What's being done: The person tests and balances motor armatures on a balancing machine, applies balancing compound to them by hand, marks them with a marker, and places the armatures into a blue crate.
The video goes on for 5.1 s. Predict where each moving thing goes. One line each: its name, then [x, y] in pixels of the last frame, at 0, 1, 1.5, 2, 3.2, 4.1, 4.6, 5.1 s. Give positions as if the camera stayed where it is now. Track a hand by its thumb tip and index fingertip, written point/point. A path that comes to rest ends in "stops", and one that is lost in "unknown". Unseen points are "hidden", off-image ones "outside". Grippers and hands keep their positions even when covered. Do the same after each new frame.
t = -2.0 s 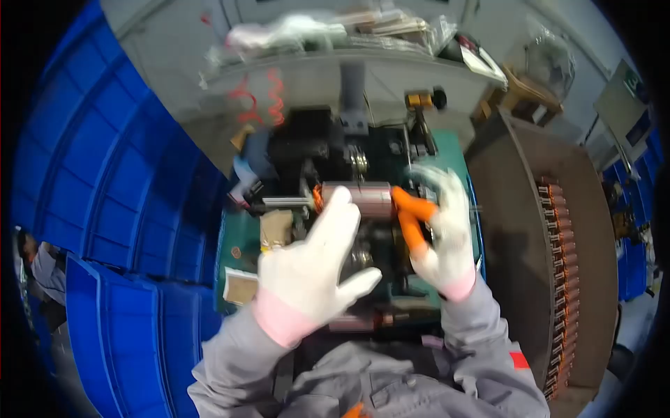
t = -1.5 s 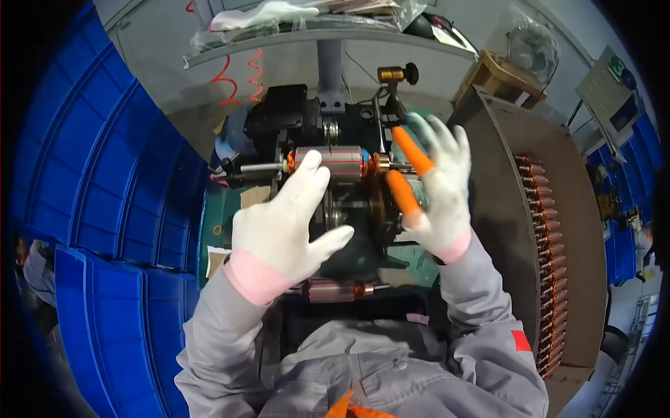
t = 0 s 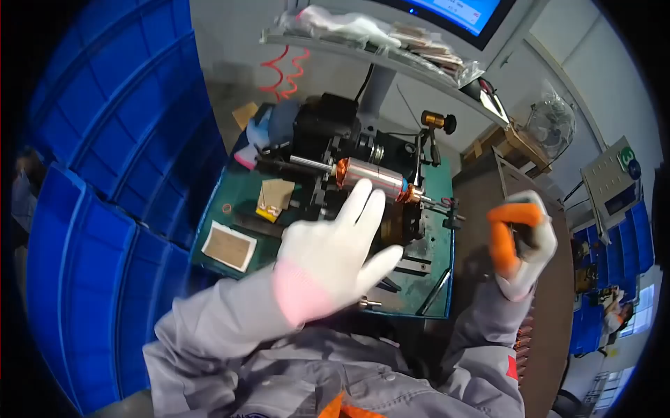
black marker pen: [434, 292] [434, 292] [434, 292] [434, 292] [412, 301] [380, 304] [395, 300] [433, 274]
lump of blue balancing compound: hidden hidden hidden hidden [384, 314] [355, 316] [373, 322] hidden
left hand: [382, 256]/[372, 199] [381, 236]/[363, 197] [371, 235]/[355, 202] [335, 249]/[341, 213] [334, 341]/[335, 346] [327, 324]/[324, 313] [346, 320]/[352, 330] [284, 341]/[276, 324]
right hand: [491, 231]/[499, 221] [371, 151]/[371, 141] [353, 163]/[343, 153] [362, 158]/[344, 145] [384, 311]/[379, 298] [357, 310]/[355, 298] [380, 307]/[374, 302] [414, 314]/[414, 312]

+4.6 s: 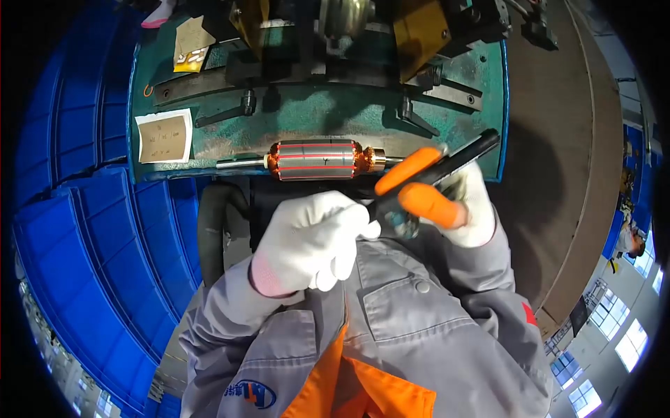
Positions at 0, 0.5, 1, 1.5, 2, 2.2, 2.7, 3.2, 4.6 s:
black marker pen: [440, 170] [484, 114] stops
left hand: [347, 214]/[362, 227] [278, 232]/[263, 211] [260, 248]/[253, 233] [266, 270]/[261, 256] [268, 303]/[264, 296] [265, 285]/[263, 279] [259, 264]/[257, 261] [244, 244]/[244, 242] [228, 227]/[233, 221]
right hand: [411, 188]/[397, 176] [465, 185]/[464, 179] [350, 213]/[346, 192] [405, 240]/[411, 222] [435, 251]/[436, 233] [429, 267]/[434, 248] [419, 293]/[422, 297] [448, 288]/[446, 286] [449, 279]/[450, 260]

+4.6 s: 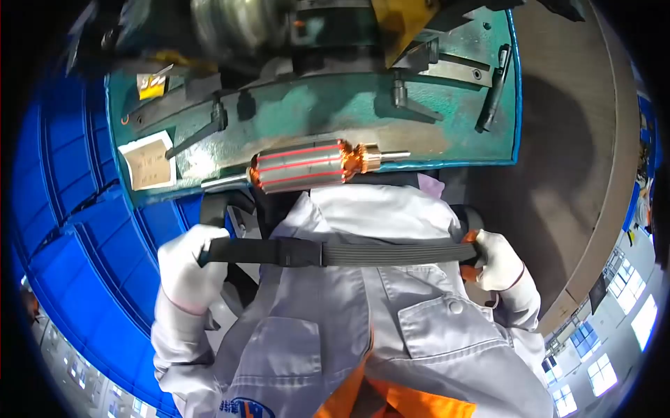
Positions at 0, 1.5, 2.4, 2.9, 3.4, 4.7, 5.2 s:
left hand: [223, 245]/[226, 238] [309, 262]/[312, 242] [300, 269]/[292, 256] [274, 282]/[267, 278] [276, 285]/[263, 283] [265, 256]/[275, 233] [256, 275]/[261, 264]
right hand: [461, 272]/[462, 252] [380, 249]/[364, 222] [337, 277]/[321, 238] [341, 293]/[330, 263] [351, 276]/[346, 255] [406, 241]/[404, 219] [454, 256]/[448, 240]

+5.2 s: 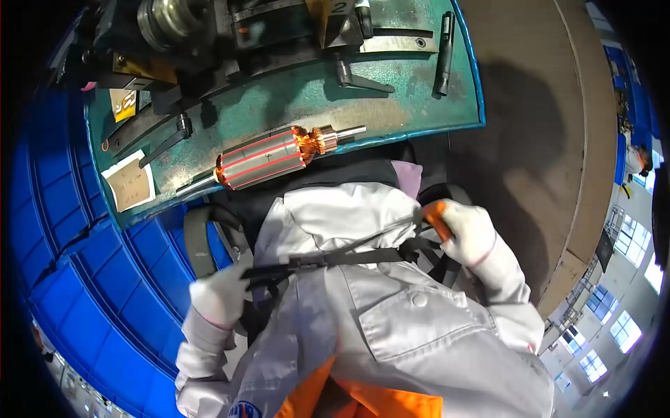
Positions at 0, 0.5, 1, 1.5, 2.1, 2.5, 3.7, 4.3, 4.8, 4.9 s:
left hand: [244, 281]/[248, 269] [172, 279]/[176, 269] [182, 284]/[187, 272] [159, 274]/[161, 263] [188, 283]/[194, 278] [195, 269]/[202, 279] [434, 269]/[435, 250] [414, 263]/[408, 239] [386, 255]/[376, 249] [376, 252]/[366, 244]
right hand: [442, 230]/[432, 214] [417, 236]/[408, 225] [421, 268]/[410, 254] [439, 256]/[434, 250] [430, 248]/[421, 238] [435, 241]/[423, 231] [445, 259]/[443, 214] [417, 231]/[408, 249] [500, 262]/[504, 275] [513, 266]/[518, 277]

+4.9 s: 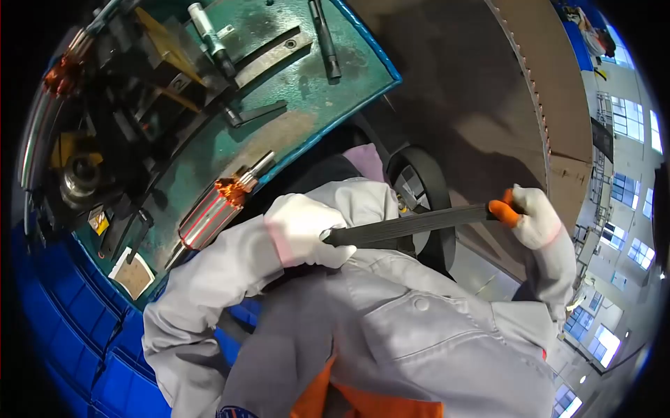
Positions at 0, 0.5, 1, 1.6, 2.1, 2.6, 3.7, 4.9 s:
left hand: [340, 251]/[329, 247] [355, 235]/[329, 230] [341, 229]/[325, 213] [370, 236]/[356, 233] [385, 233]/[391, 211] [393, 238]/[382, 237] [359, 262]/[337, 243] unknown
right hand: [494, 207]/[505, 216] [424, 227]/[401, 186] [369, 221]/[360, 207] [399, 224]/[383, 212] [411, 239]/[411, 237] [407, 228]/[410, 228] [428, 229]/[420, 215] unknown

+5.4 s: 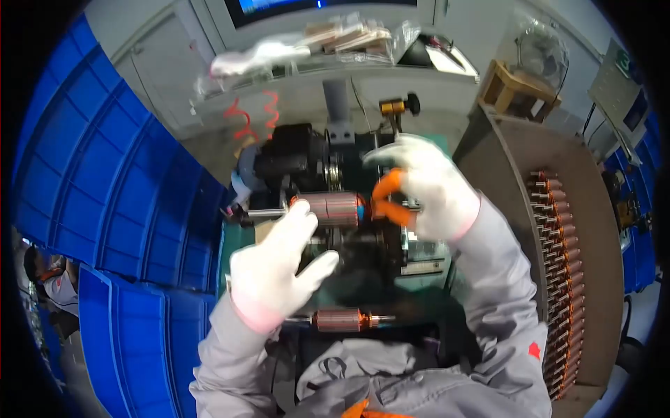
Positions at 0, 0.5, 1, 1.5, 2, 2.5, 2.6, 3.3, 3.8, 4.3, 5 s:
left hand: [330, 259]/[311, 219] [319, 257]/[311, 216] [320, 257]/[314, 217] [321, 250]/[314, 213] [318, 237]/[316, 201] [310, 226]/[307, 196] [270, 221]/[283, 189] [327, 321]/[356, 278] [297, 366]/[302, 349] outside outside
right hand: [391, 205]/[387, 195] [378, 200]/[369, 189] [388, 205]/[365, 191] [389, 187]/[383, 162] [362, 232]/[362, 195] [366, 231]/[372, 198] [376, 238]/[395, 183] [359, 360]/[355, 333] [463, 336]/[457, 323] [421, 416]/[425, 412] [434, 402]/[437, 397]

